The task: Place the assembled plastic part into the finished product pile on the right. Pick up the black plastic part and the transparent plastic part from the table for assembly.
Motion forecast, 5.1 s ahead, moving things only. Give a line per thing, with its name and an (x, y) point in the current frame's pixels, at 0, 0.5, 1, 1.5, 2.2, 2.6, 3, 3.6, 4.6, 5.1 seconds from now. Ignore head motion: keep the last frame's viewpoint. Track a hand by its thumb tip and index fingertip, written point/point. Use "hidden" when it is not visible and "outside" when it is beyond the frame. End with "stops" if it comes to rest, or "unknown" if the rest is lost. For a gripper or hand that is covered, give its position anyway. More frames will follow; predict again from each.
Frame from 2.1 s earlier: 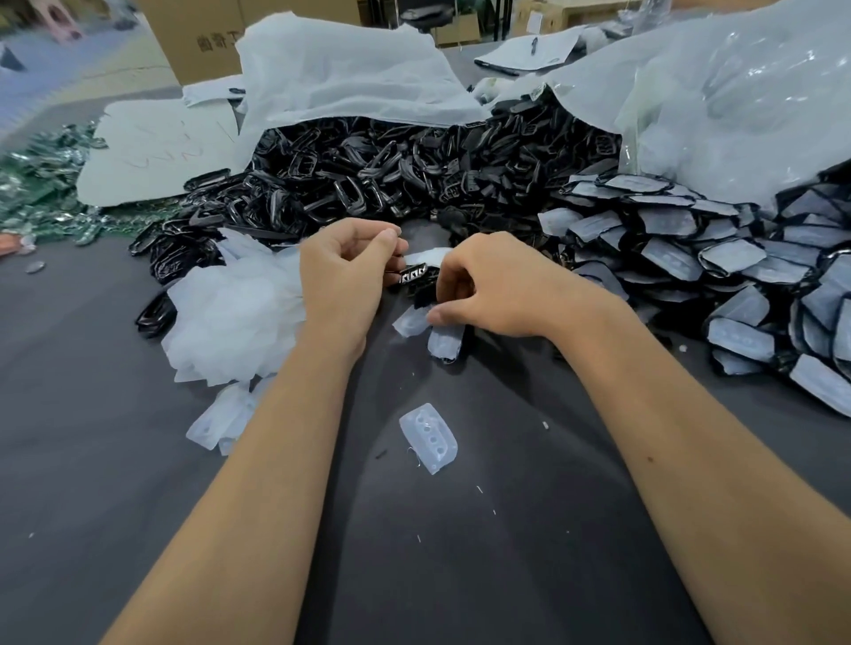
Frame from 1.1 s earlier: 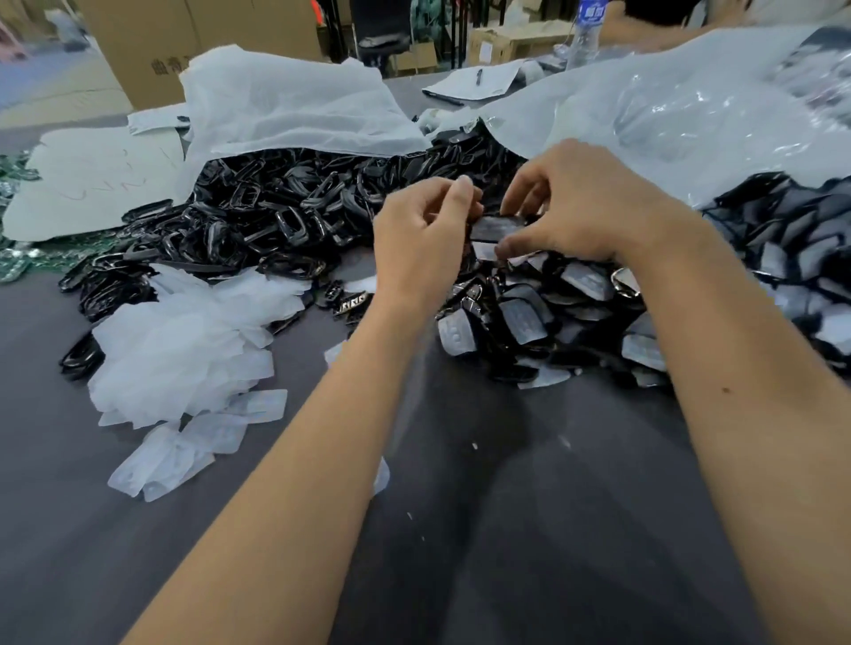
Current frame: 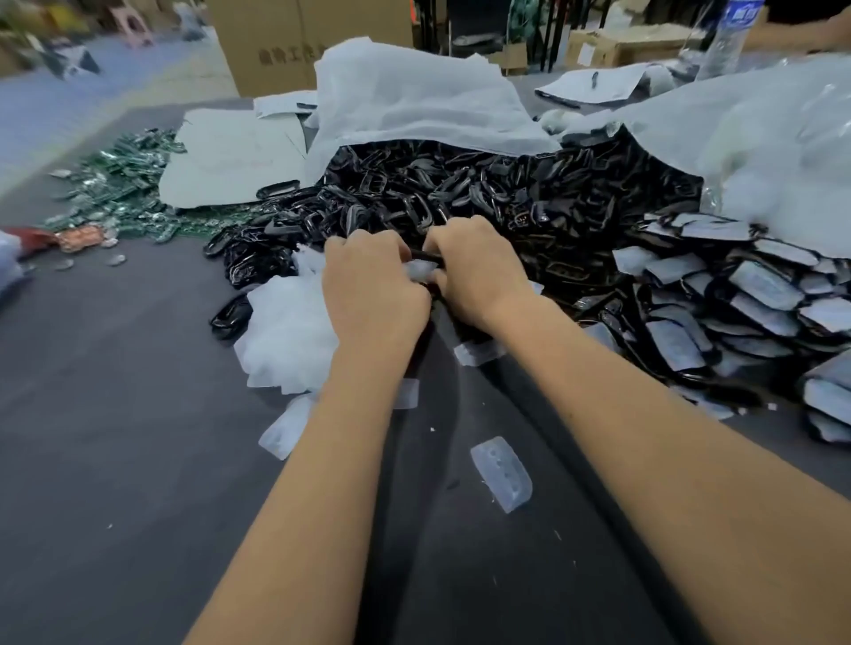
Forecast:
black oval plastic key shell: hidden (459, 259) (351, 220) (405, 225) (449, 257) (440, 255) (438, 257) (454, 257) stops
small black button insert: hidden hidden hidden hidden (505, 249) (502, 247) (505, 242) (484, 253) (487, 255) (507, 248)
left hand: (406, 276)/(405, 256) (453, 270)/(467, 238) (355, 231)/(367, 205) (416, 218)/(424, 216) (450, 240)/(454, 267) (425, 237)/(438, 245) (419, 242)/(426, 249) (436, 258)/(438, 254) (425, 268)/(442, 255) (425, 267)/(438, 257)
right hand: (439, 261)/(433, 250) (470, 227)/(469, 237) (450, 295)/(436, 275) (489, 249)/(502, 234) (491, 262)/(489, 241) (507, 252)/(503, 238) (509, 249)/(494, 228) (496, 261)/(488, 245) (501, 254)/(497, 256) (507, 256)/(516, 244)

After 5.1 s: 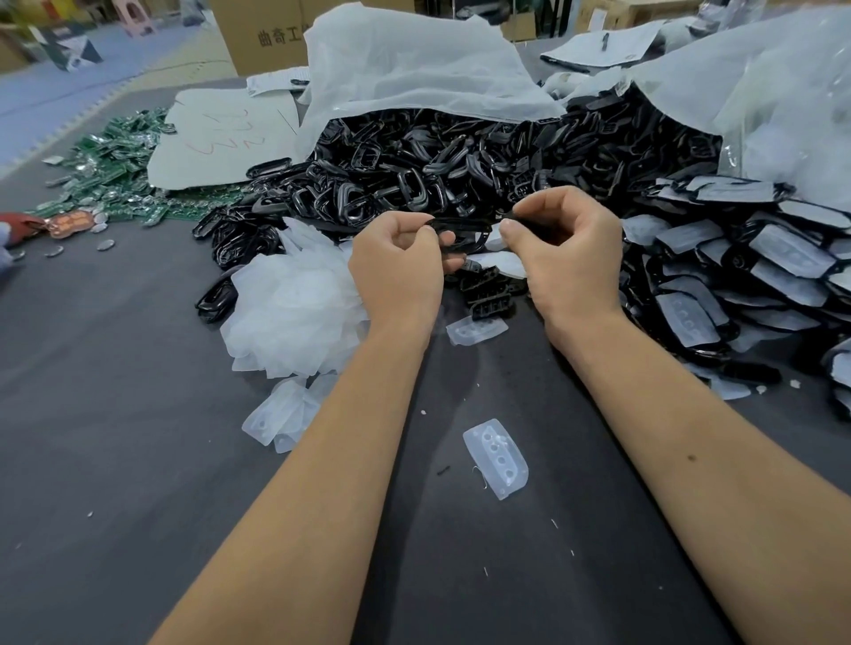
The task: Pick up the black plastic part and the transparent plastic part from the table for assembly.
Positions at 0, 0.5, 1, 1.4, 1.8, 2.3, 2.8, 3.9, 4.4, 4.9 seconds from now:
black oval plastic key shell: (455, 227) (452, 227) (451, 229) (451, 229) (466, 234) (466, 244) (465, 242) (449, 219) (434, 216) (433, 215)
small black button insert: (507, 218) (523, 212) (487, 215) (481, 218) (482, 233) (470, 244) (465, 243) (453, 218) (438, 216) (439, 215)
left hand: (419, 242)/(433, 230) (411, 238)/(427, 225) (413, 241)/(426, 226) (415, 241)/(428, 227) (440, 244)/(448, 233) (442, 247)/(452, 243) (433, 245)/(447, 243) (445, 226)/(436, 218) (427, 221)/(418, 214) (427, 221)/(417, 215)
right hand: (507, 227)/(516, 213) (508, 216)/(511, 199) (478, 224)/(498, 219) (483, 221)/(480, 204) (493, 218)/(502, 223) (487, 231)/(495, 240) (484, 227)/(504, 231) (552, 206)/(535, 208) (439, 343)/(452, 318) (443, 378)/(454, 364)

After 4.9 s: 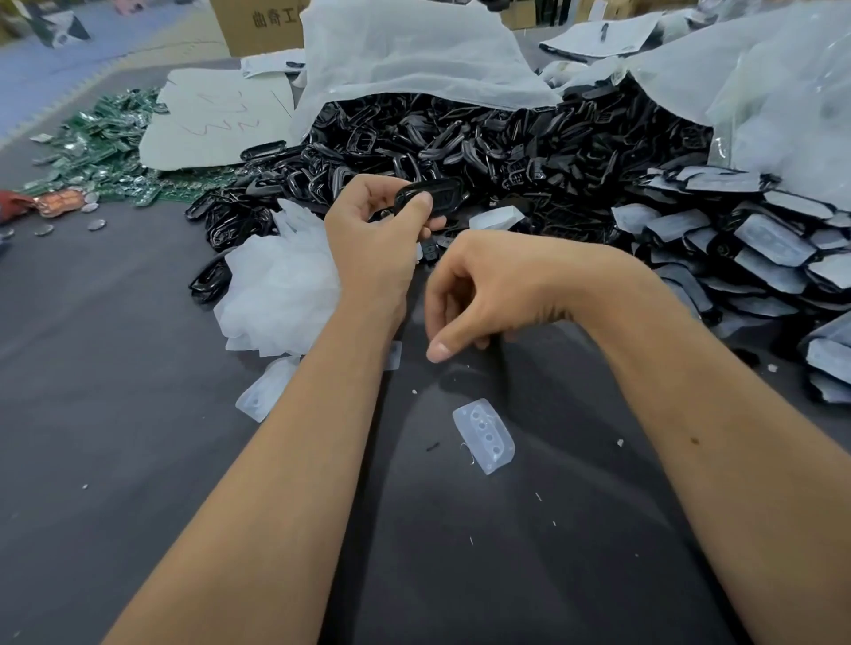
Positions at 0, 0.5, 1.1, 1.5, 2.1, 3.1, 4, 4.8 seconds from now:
black oval plastic key shell: (428, 199) (418, 197) (421, 201) (427, 204) (431, 209) (448, 212) (466, 216) (465, 216)
translucent button pad: (484, 244) (480, 241) (502, 231) (473, 222) (472, 218) (460, 210) stops
translucent button pad: hidden hidden (477, 237) (454, 273) stops
left hand: (421, 205)/(412, 198) (411, 197)/(400, 196) (416, 200)/(406, 198) (418, 203)/(408, 199) (421, 209)/(412, 207) (451, 212)/(444, 194) (435, 242)/(460, 199) (449, 219)/(461, 201)
right hand: (435, 359)/(446, 346) (453, 256)/(474, 224) (494, 189)/(493, 194) (480, 205)/(478, 199) (486, 220)/(483, 199) (473, 202)/(477, 207) (480, 199)/(498, 211) (476, 205)/(501, 213)

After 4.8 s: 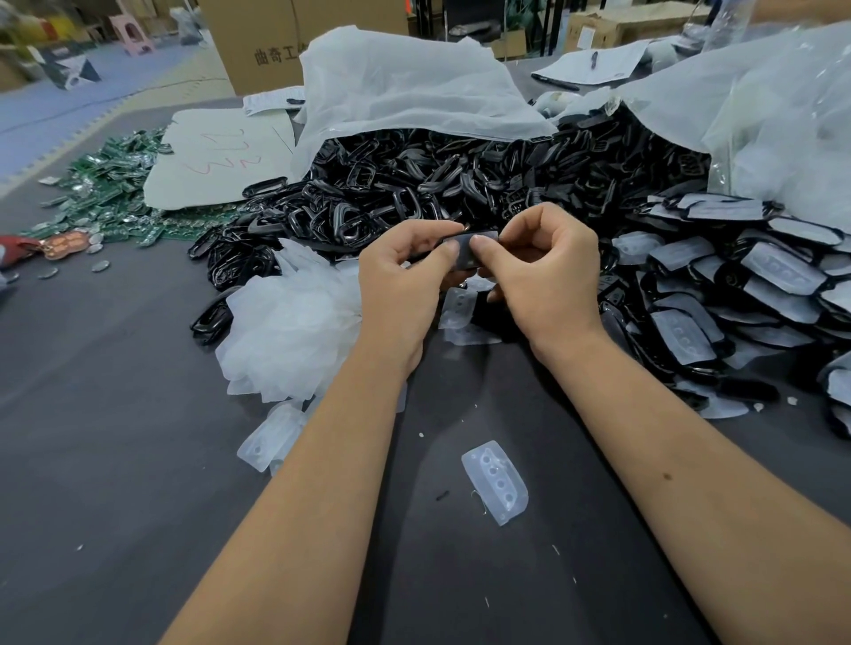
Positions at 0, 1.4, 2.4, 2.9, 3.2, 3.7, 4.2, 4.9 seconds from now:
right hand: (477, 239)/(502, 246) (483, 242)/(485, 235) (487, 239)/(481, 232) (490, 246)/(479, 238) (504, 232)/(499, 233) (489, 236)/(491, 240) stops

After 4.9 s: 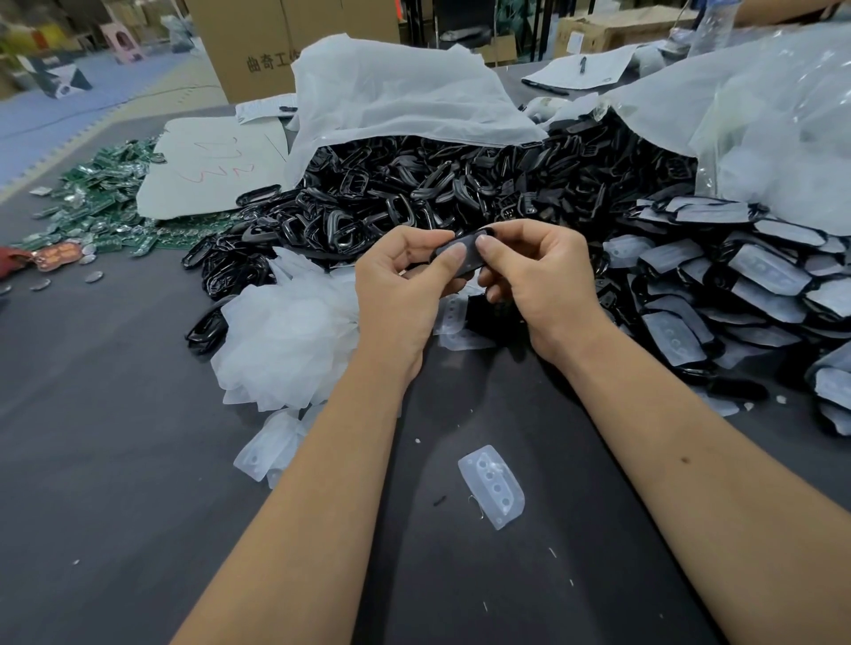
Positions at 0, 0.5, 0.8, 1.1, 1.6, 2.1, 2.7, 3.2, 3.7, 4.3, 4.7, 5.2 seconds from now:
black oval plastic key shell: (461, 253) (459, 254) (444, 248) (439, 248) (440, 232) (448, 231) (453, 234) (446, 246) (461, 257) (459, 261) (453, 259) (531, 237)
translucent button pad: (461, 253) (459, 254) (447, 247) (439, 245) hidden hidden hidden (446, 241) (461, 257) (459, 262) (456, 260) (530, 237)
left hand: (456, 258)/(452, 247) (454, 260)/(447, 251) (438, 254)/(431, 246) (409, 220)/(429, 239) (432, 242)/(437, 236) (439, 243)/(444, 248) (449, 255)/(450, 250) (432, 246)/(440, 245) (445, 258)/(451, 249) (447, 263)/(447, 258) (439, 260)/(442, 252) (502, 228)/(488, 223)
right hand: (480, 245)/(478, 244) (486, 246)/(477, 245) (485, 259)/(458, 225) (461, 254)/(457, 240) (465, 249)/(457, 243) (472, 257)/(465, 229) (470, 243)/(463, 236) (464, 245)/(448, 239) (471, 237)/(480, 251) (464, 246)/(479, 258) (441, 280)/(458, 241) (505, 251)/(527, 215)

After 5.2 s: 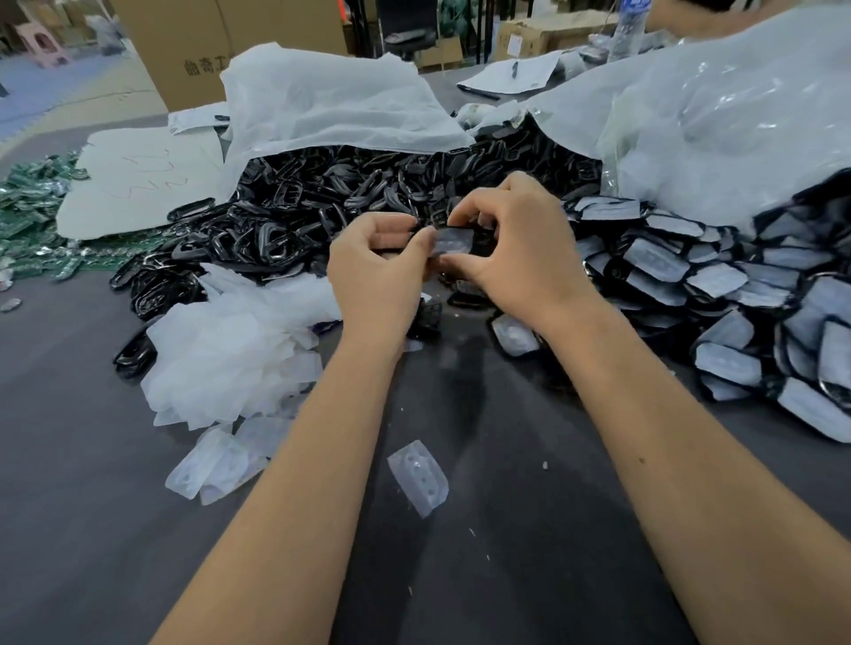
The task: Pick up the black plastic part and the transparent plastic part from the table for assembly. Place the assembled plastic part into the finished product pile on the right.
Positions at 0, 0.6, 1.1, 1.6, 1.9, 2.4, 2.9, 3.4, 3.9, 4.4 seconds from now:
black oval plastic key shell: (455, 241) (590, 194) hidden hidden hidden hidden hidden hidden hidden hidden
black oval plastic key shell: hidden hidden hidden hidden hidden hidden (336, 254) (358, 259) (356, 263) (371, 262)
small black button insert: hidden hidden hidden hidden (420, 318) (413, 315) (383, 249) (391, 251) (385, 259) (382, 258)
left hand: (428, 233)/(415, 229) (569, 176)/(571, 187) (330, 290)/(332, 273) (308, 286)/(322, 257) (367, 269)/(356, 217) (332, 277)/(354, 209) (315, 259)/(338, 228) (345, 259)/(342, 258) (338, 268)/(340, 244) (350, 268)/(347, 265)
right hand: (430, 255)/(449, 220) (593, 179)/(622, 151) (370, 267)/(358, 236) (369, 246)/(360, 236) (372, 239)/(384, 235) (416, 343)/(421, 320) (395, 268)/(388, 235) (408, 254)/(402, 250) (402, 250)/(407, 261) (393, 263)/(393, 249)

